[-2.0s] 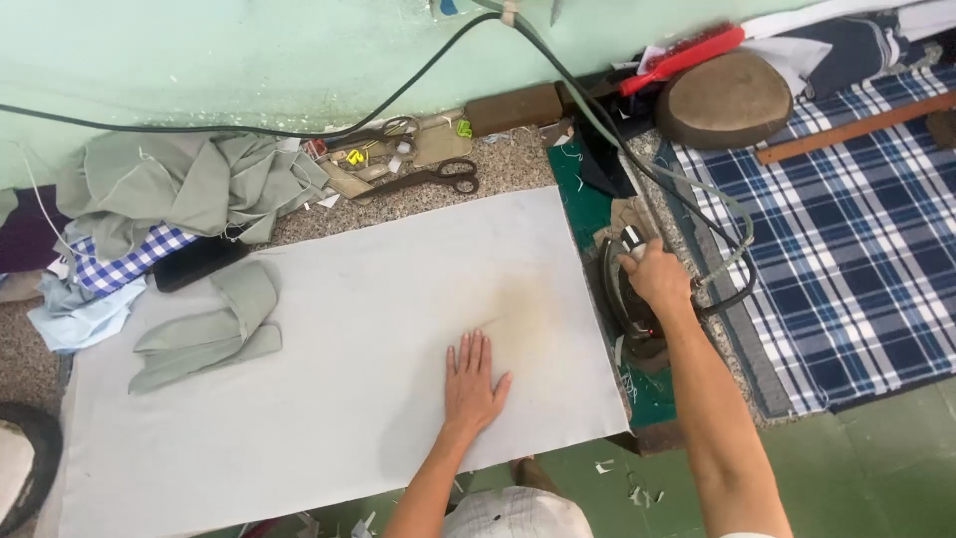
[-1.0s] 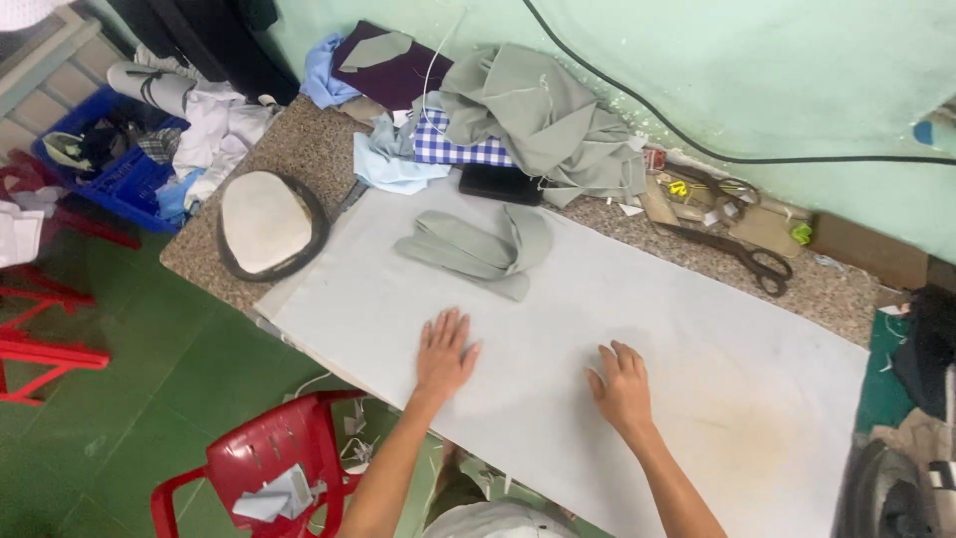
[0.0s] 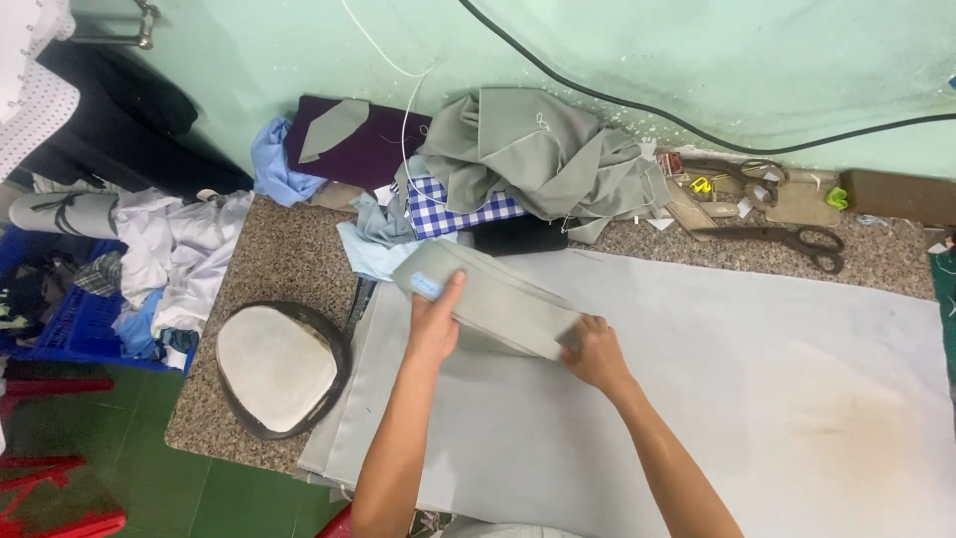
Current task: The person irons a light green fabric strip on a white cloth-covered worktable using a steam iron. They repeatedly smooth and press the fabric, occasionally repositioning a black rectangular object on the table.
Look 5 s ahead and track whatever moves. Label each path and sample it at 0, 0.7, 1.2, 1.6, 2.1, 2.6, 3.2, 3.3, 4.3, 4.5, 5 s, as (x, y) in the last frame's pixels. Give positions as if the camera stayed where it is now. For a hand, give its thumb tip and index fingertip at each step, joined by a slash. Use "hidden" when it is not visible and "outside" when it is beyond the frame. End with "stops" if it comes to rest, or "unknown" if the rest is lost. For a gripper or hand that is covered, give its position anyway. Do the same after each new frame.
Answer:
steam iron: outside outside outside outside outside (864, 456) (832, 477) (831, 478) (832, 479) (823, 459) (822, 455)
light green fabric strip: (515, 321) (566, 419) (689, 413) (680, 404) (680, 404) (680, 404) (673, 403) (669, 403) (630, 429) stops
green collar with blue label: (490, 296) (488, 260) (518, 285) stops
light green fabric strip: (496, 329) (537, 339) (553, 343) stops
left hand: (461, 271)/(449, 258) (444, 252)/(486, 267) (710, 446)/(692, 437) (666, 445)/(655, 469) (639, 532)/(622, 511) (603, 375)/(576, 344) (736, 428)/(728, 374) (756, 448)/(730, 383) (690, 512)/(694, 436) (690, 513)/(691, 436) (689, 510)/(685, 433)
right hand: (564, 349)/(572, 328) (631, 428)/(622, 418) (755, 438)/(769, 415) outside outside (849, 422)/(869, 410) (822, 437)/(848, 439) (825, 441)/(850, 443) (822, 442)/(850, 442) (810, 421)/(840, 420) (807, 417)/(836, 417)

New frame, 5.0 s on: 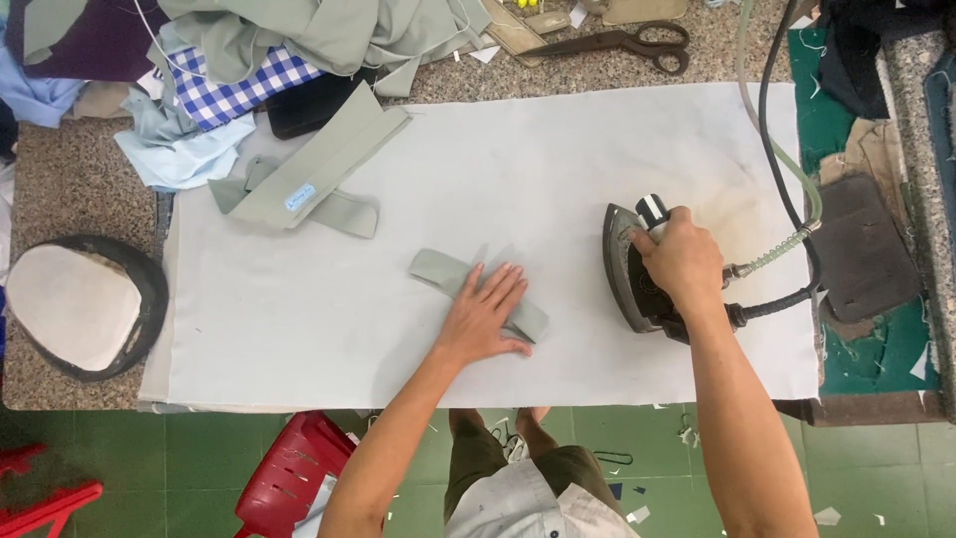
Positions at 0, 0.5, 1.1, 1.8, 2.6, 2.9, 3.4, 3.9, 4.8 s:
steam iron: (651, 272) (659, 273) (659, 273) (659, 273) (659, 273) (659, 273) (659, 273) (659, 273) (572, 318)
left hand: (534, 356)/(528, 283) (508, 330)/(490, 262) (512, 356)/(497, 318) (493, 340)/(483, 334) (509, 341)/(529, 298) (505, 333)/(523, 304) (506, 329)/(520, 314) (517, 354)/(523, 314) (518, 351)/(524, 313)
right hand: (638, 236)/(671, 231) (526, 331)/(531, 307) (524, 326)/(519, 317) (510, 369)/(515, 340) (516, 336)/(519, 331) (514, 336)/(518, 333) (515, 340)/(518, 332) (669, 325)/(692, 291) (553, 310)/(576, 291)

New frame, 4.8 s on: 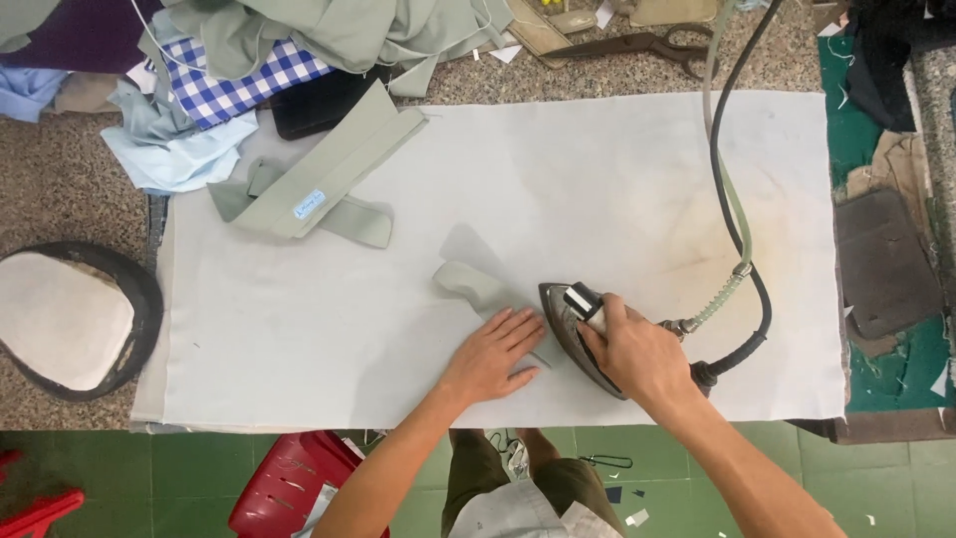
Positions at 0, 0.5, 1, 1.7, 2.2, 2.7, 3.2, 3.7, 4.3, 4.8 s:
steam iron: (605, 341) (603, 337) (606, 335) (606, 333) (589, 312) (574, 302) (564, 295) (564, 299) (571, 311) (565, 313)
left hand: (541, 370)/(547, 331) (535, 365)/(535, 338) (486, 279)/(484, 251) (523, 337)/(526, 300) (523, 349)/(521, 307) (521, 345)/(519, 310) (518, 344)/(519, 307) (517, 343)/(515, 309) (476, 314)/(465, 287) (376, 211)/(375, 193)
right hand: (586, 332)/(607, 311) (583, 335)/(605, 321) (584, 333)/(606, 321) (586, 334)/(606, 319) (572, 312)/(596, 295) (558, 299)/(587, 285) (549, 293)/(576, 274) (547, 296)/(573, 278) (532, 301)/(564, 271) (532, 300)/(564, 275)

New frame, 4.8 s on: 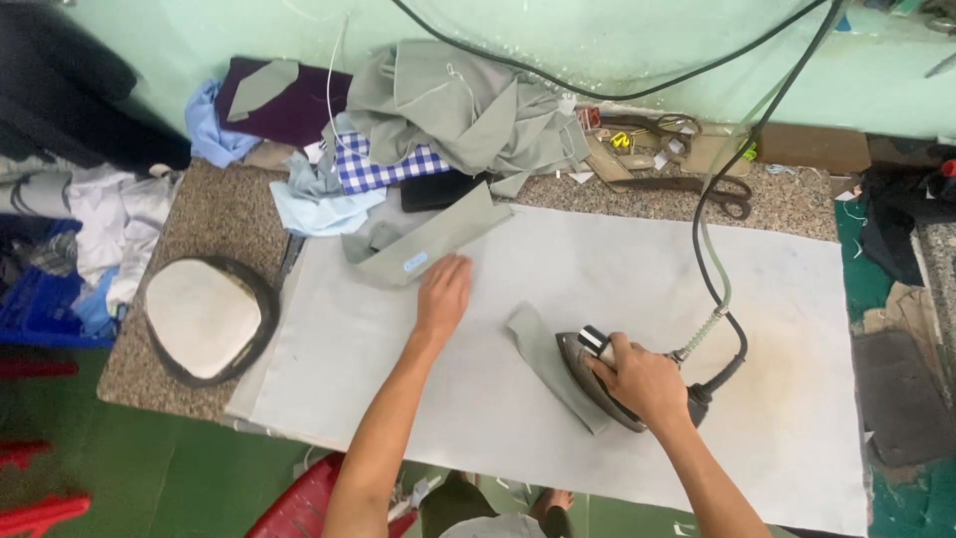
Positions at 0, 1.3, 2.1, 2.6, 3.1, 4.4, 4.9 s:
steam iron: (615, 380) (612, 365) (620, 376) (639, 411) (629, 380) stops
black rectangular block: (439, 190) (587, 273) (591, 264) stops
left hand: (468, 275)/(471, 261) (568, 293)/(575, 258) (478, 304)/(463, 278) (579, 386)/(582, 351) (564, 401)/(569, 367) (555, 386)/(545, 360) (563, 385)/(557, 363)
right hand: (590, 364)/(616, 349) (598, 369)/(618, 363) (600, 370)/(618, 350) (619, 414)/(632, 401) (619, 378)/(634, 363) (613, 362)/(617, 337) (605, 358)/(615, 338)

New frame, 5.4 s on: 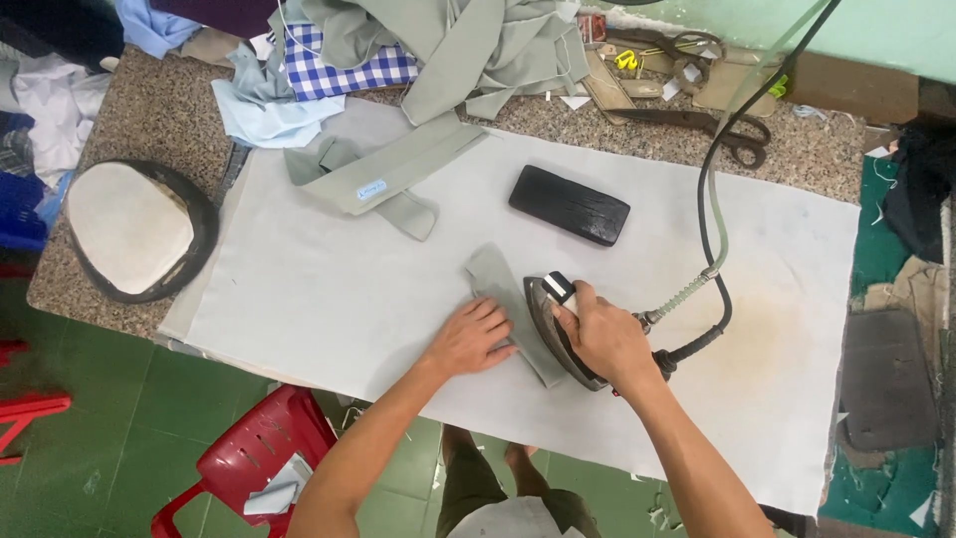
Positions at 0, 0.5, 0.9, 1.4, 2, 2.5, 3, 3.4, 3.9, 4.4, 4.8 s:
steam iron: (580, 330) (576, 324) (574, 321) (575, 322) (582, 318) (582, 320) (575, 324) (576, 326) (572, 325) (558, 308) (543, 294)
black rectangular block: (569, 206) (569, 206) (569, 206) (569, 206) (612, 207) (681, 246) stops
left hand: (518, 350)/(505, 331) (518, 349)/(503, 331) (518, 349)/(504, 329) (495, 296)/(492, 281) (575, 219)/(611, 188) (555, 189)/(568, 155) (479, 305)/(472, 268) (531, 334)/(526, 289) (519, 348)/(515, 303) (514, 342)/(508, 304) (496, 347)/(491, 309)
right hand: (557, 308)/(578, 292) (552, 306)/(579, 295) (549, 303)/(576, 291) (549, 303)/(576, 302) (543, 303)/(572, 304) (544, 312)/(573, 302) (550, 314)/(576, 295) (556, 313)/(577, 301) (556, 313)/(576, 298) (541, 296)/(566, 289) (521, 284)/(550, 279)

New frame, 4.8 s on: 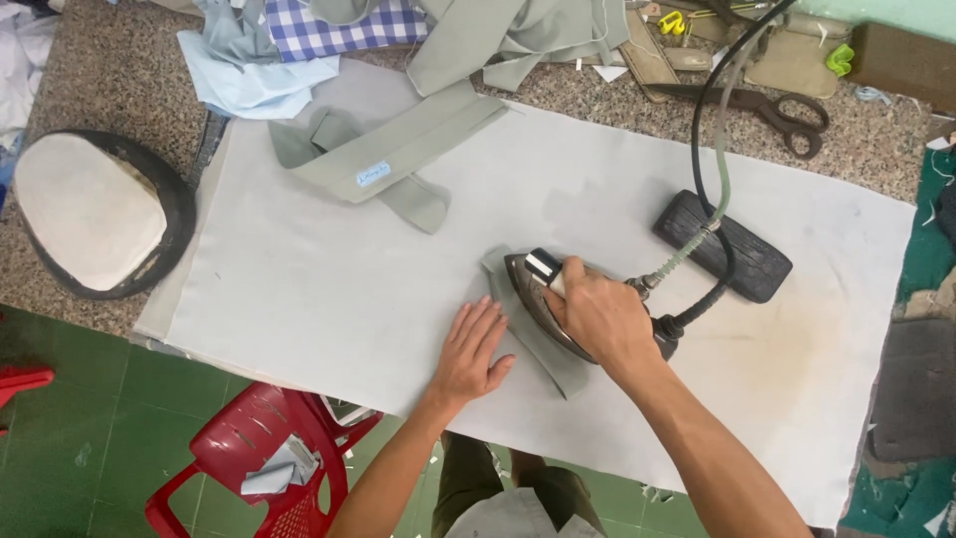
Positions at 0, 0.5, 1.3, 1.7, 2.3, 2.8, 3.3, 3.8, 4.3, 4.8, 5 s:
steam iron: (571, 306) (568, 319) (562, 320) (552, 308) (578, 332) (588, 325) (584, 322) (577, 323) (618, 355) (728, 423) (733, 424)
black rectangular block: (721, 247) (721, 247) (721, 247) (721, 247) (721, 247) (722, 249) (585, 150) (567, 141) (540, 246) (589, 312) (607, 230)
left hand: (515, 360)/(509, 317) (503, 342)/(491, 304) (496, 338)/(480, 300) (473, 332)/(451, 293) (559, 218)/(561, 200) (659, 251)/(686, 228) (580, 217)/(635, 176) (554, 182)/(557, 133) (514, 278)/(535, 231) (547, 317)/(599, 307) (558, 242)/(604, 222)
right hand: (547, 294)/(579, 288) (540, 295)/(572, 297) (541, 304)/(570, 300) (531, 288)/(560, 285) (548, 319)/(573, 301) (544, 318)/(575, 314) (545, 320)/(573, 318) (548, 322)/(576, 319) (609, 373)/(617, 360) (732, 441)/(729, 418) (736, 437)/(736, 426)

